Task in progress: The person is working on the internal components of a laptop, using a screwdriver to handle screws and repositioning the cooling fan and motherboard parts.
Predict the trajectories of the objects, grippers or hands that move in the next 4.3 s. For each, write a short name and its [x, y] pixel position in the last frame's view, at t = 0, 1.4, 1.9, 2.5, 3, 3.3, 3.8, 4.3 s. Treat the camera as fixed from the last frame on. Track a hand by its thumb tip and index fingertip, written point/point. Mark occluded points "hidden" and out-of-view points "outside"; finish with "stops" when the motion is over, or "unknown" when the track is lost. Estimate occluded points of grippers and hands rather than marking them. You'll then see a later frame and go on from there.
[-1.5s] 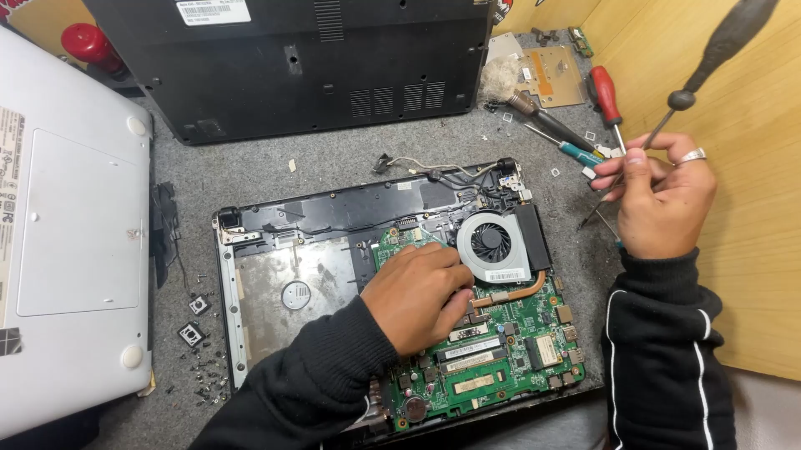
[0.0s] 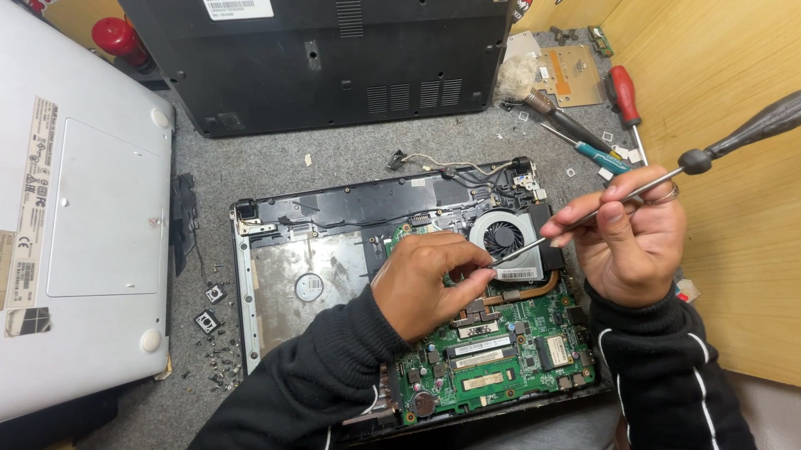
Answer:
long black-handled screwdriver: [695, 161] [619, 286] [568, 338] [626, 260] [706, 194] [715, 196] [735, 197] [738, 197]
tiny screw: [491, 266] hidden hidden hidden [496, 275] [500, 273] [509, 267] [512, 267]
left hand: [492, 271]/[488, 268] [465, 269]/[493, 249] [467, 270]/[491, 252] [471, 267]/[490, 252] [477, 261]/[484, 260] [477, 268]/[489, 255] [485, 260]/[491, 253] [498, 278]/[496, 243]
right hand: [608, 201]/[613, 198] [542, 282]/[538, 279] [504, 302]/[518, 299] [539, 270]/[542, 266] [597, 225]/[609, 225] [609, 224]/[621, 222] [619, 224]/[630, 222] [622, 222]/[633, 219]

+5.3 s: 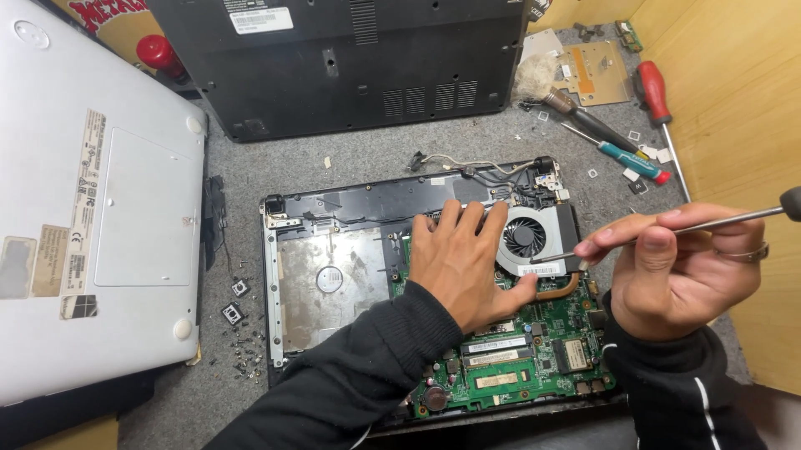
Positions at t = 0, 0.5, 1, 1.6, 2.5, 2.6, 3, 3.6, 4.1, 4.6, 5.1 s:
long black-handled screwdriver: [786, 206] outside outside outside outside [774, 183] [763, 184] [767, 184] [779, 186] [776, 188] [733, 195]
left hand: [533, 277]/[491, 222] [542, 277]/[505, 204] [556, 286]/[520, 200] [551, 272]/[517, 203] [501, 239]/[531, 222] [506, 251]/[528, 241] [517, 265]/[522, 256] [519, 262]/[523, 259] [522, 265]/[515, 264] [524, 264]/[518, 264] [507, 257]/[517, 207]
right hand: [656, 220]/[668, 221] [671, 218]/[681, 219] [666, 218]/[677, 219] [666, 213]/[677, 216] [664, 209]/[674, 210] [645, 208]/[655, 209] [636, 211]/[649, 211] [642, 210]/[652, 209] [648, 210]/[661, 210] [645, 212]/[657, 210] [614, 219]/[628, 219]

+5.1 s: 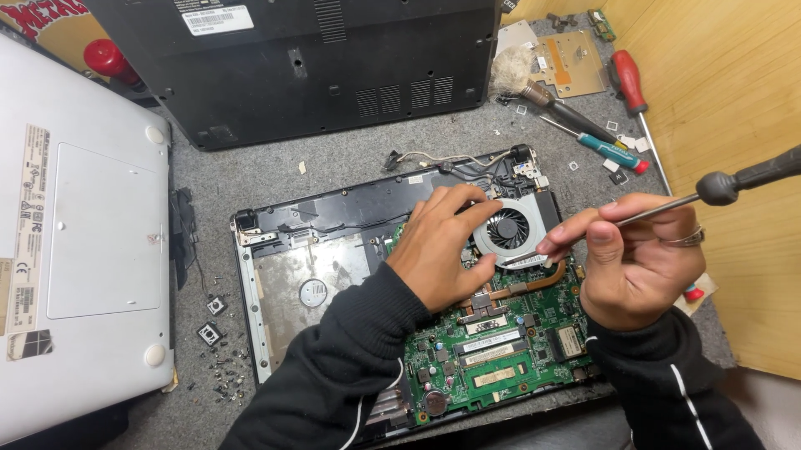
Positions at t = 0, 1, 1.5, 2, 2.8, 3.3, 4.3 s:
long black-handled screwdriver: [717, 189] [676, 197] [641, 209] [628, 216] [626, 220] [617, 220] [586, 253]
left hand: [493, 258]/[500, 207] [485, 263]/[497, 206] [484, 266]/[501, 219] [481, 267]/[496, 222] [481, 267]/[496, 227] [481, 266]/[496, 228] [485, 254]/[500, 211]
right hand: [599, 218]/[613, 216] [576, 226]/[588, 222] [553, 235]/[562, 232] [545, 242]/[552, 237] [542, 245]/[550, 240] [534, 245]/[543, 243] [497, 265]/[502, 263]

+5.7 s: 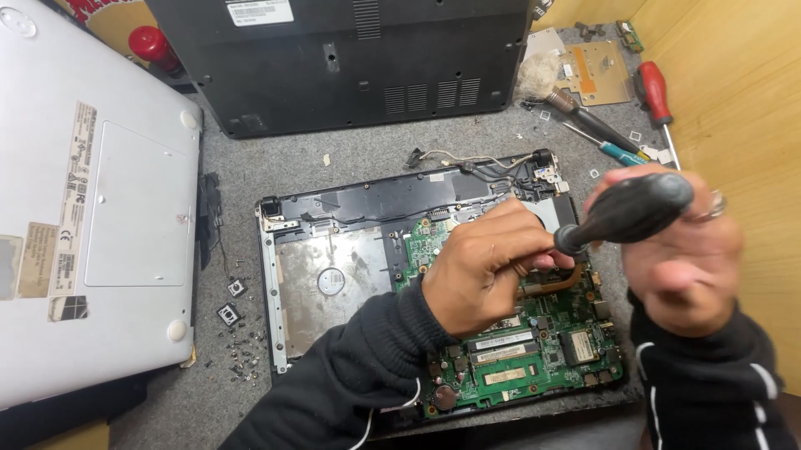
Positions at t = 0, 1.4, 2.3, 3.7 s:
long black-handled screwdriver: [569, 239] [577, 251] [586, 261] [606, 262]
left hand: [552, 247]/[567, 262] [519, 263]/[568, 258] [522, 271]/[572, 275] [508, 279]/[560, 269]
right hand: [672, 279]/[641, 193] [719, 351]/[613, 159] [649, 339]/[672, 202] [632, 308]/[595, 259]

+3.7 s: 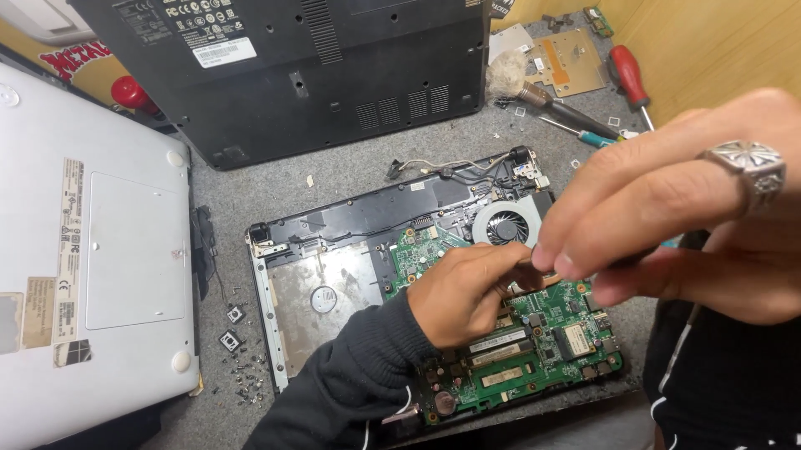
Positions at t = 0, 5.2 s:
left hand: [488, 282]/[536, 268] [444, 292]/[453, 293]

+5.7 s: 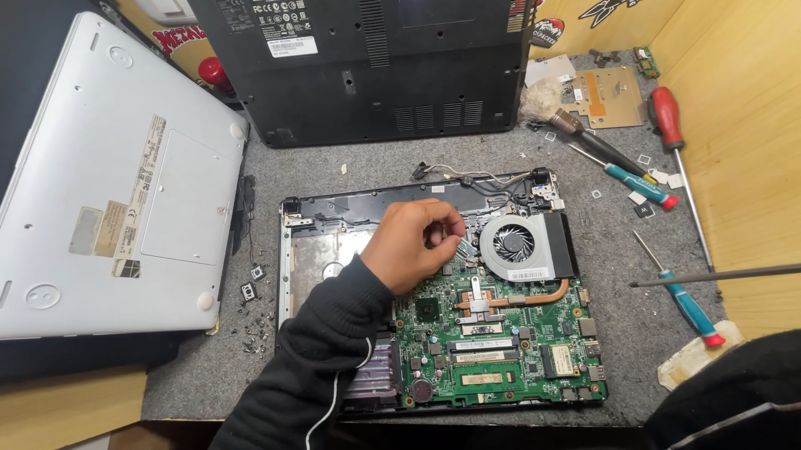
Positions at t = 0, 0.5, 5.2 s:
left hand: [455, 242]/[458, 241] [471, 271]/[479, 271] [459, 258]/[471, 235]

